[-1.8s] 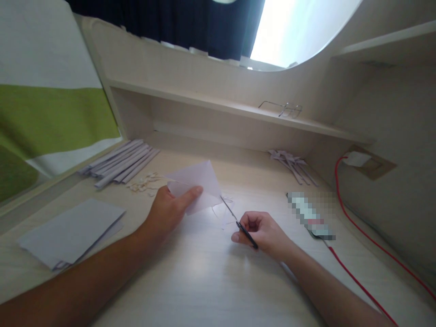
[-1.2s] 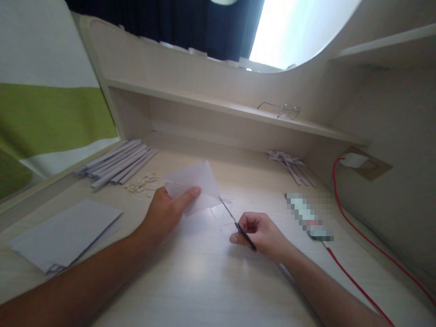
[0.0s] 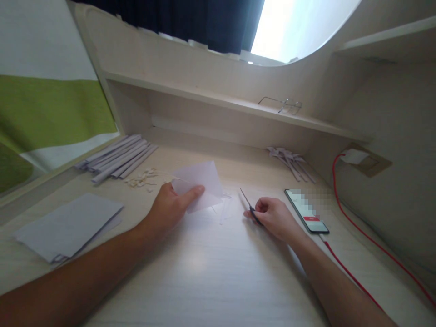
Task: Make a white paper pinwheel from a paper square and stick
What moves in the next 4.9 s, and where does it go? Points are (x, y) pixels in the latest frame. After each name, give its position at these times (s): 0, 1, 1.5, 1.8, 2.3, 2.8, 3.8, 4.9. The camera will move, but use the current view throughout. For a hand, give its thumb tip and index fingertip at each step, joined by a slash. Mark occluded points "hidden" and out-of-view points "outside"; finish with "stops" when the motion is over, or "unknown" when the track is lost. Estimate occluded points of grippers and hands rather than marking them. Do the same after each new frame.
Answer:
white paper square: (199, 186) (213, 206) (214, 203) (214, 204) (213, 205) (220, 223) (218, 223) (217, 225)
left hand: (208, 188)/(203, 190) (219, 208)/(217, 213) (219, 208)/(217, 212) (218, 207)/(216, 213) (218, 209)/(218, 211) (223, 226)/(222, 227) (221, 218)/(217, 223) (222, 220)/(216, 226)
right hand: (246, 212)/(258, 217) (235, 224)/(233, 223) (234, 225)/(234, 227) (237, 226)/(232, 226) (235, 226)/(233, 224) (242, 214)/(243, 203) (243, 212)/(241, 216) (239, 222)/(240, 220)

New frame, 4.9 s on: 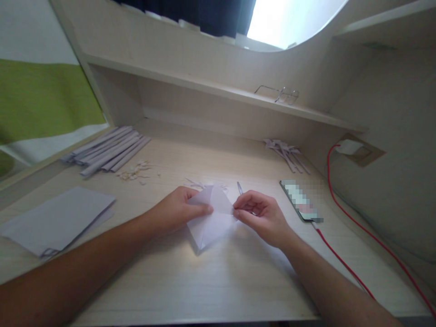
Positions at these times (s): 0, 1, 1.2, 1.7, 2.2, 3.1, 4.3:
white paper square: (211, 215) (211, 198) (209, 195) (205, 192) (200, 184) (198, 181) (191, 176)
black-handled scissors: (241, 193) (241, 193) (241, 193) (246, 200) (251, 192) (252, 176) (237, 207)
left hand: (216, 211)/(211, 217) (216, 200)/(215, 204) (214, 197)/(212, 201) (210, 193)/(206, 201) (206, 186)/(203, 192) (206, 185)/(201, 192) (198, 176)/(198, 175)
right hand: (233, 212)/(234, 211) (228, 210)/(235, 209) (233, 207)/(238, 207) (249, 209)/(257, 217) (254, 201)/(261, 208) (252, 187)/(249, 192) (232, 227)/(232, 225)

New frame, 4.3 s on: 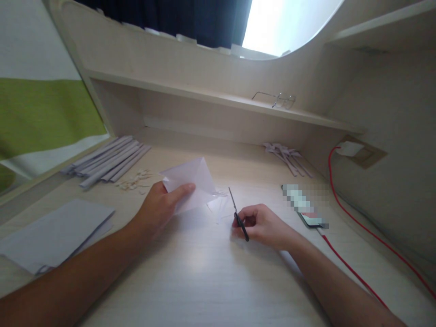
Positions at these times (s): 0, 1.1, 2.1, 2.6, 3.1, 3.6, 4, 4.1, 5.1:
white paper square: (190, 184) (188, 183) (190, 186) (190, 184) (190, 184) (194, 187) (196, 189) (196, 189) (210, 209)
black-handled scissors: (237, 216) (235, 220) (234, 219) (234, 218) (234, 217) (253, 204) (250, 202) (250, 202) (252, 199)
left hand: (197, 184)/(197, 183) (193, 184)/(195, 182) (195, 187)/(196, 187) (195, 185)/(197, 185) (194, 184)/(196, 184) (199, 189)/(198, 192) (200, 190)/(200, 194) (200, 191)/(200, 195) (213, 209)/(216, 211)
right hand: (234, 236)/(234, 233) (226, 236)/(239, 235) (226, 235)/(242, 234) (226, 234)/(244, 233) (227, 231)/(245, 232) (248, 207)/(259, 210) (249, 210)/(254, 212) (249, 208)/(253, 210) (228, 227)/(226, 223)

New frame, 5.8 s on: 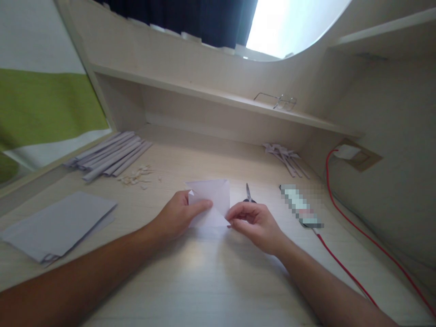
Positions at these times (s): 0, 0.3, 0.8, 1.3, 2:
white paper square: (210, 203) (210, 205) (209, 216) (233, 241) (212, 214)
left hand: (212, 204)/(212, 207) (213, 203)/(212, 206) (214, 218)/(210, 218) (237, 240)/(234, 239) (213, 208)/(208, 208)
right hand: (230, 222)/(225, 221) (230, 224)/(227, 222) (239, 239)/(236, 237) (247, 218)/(247, 220) (225, 198)/(228, 203)

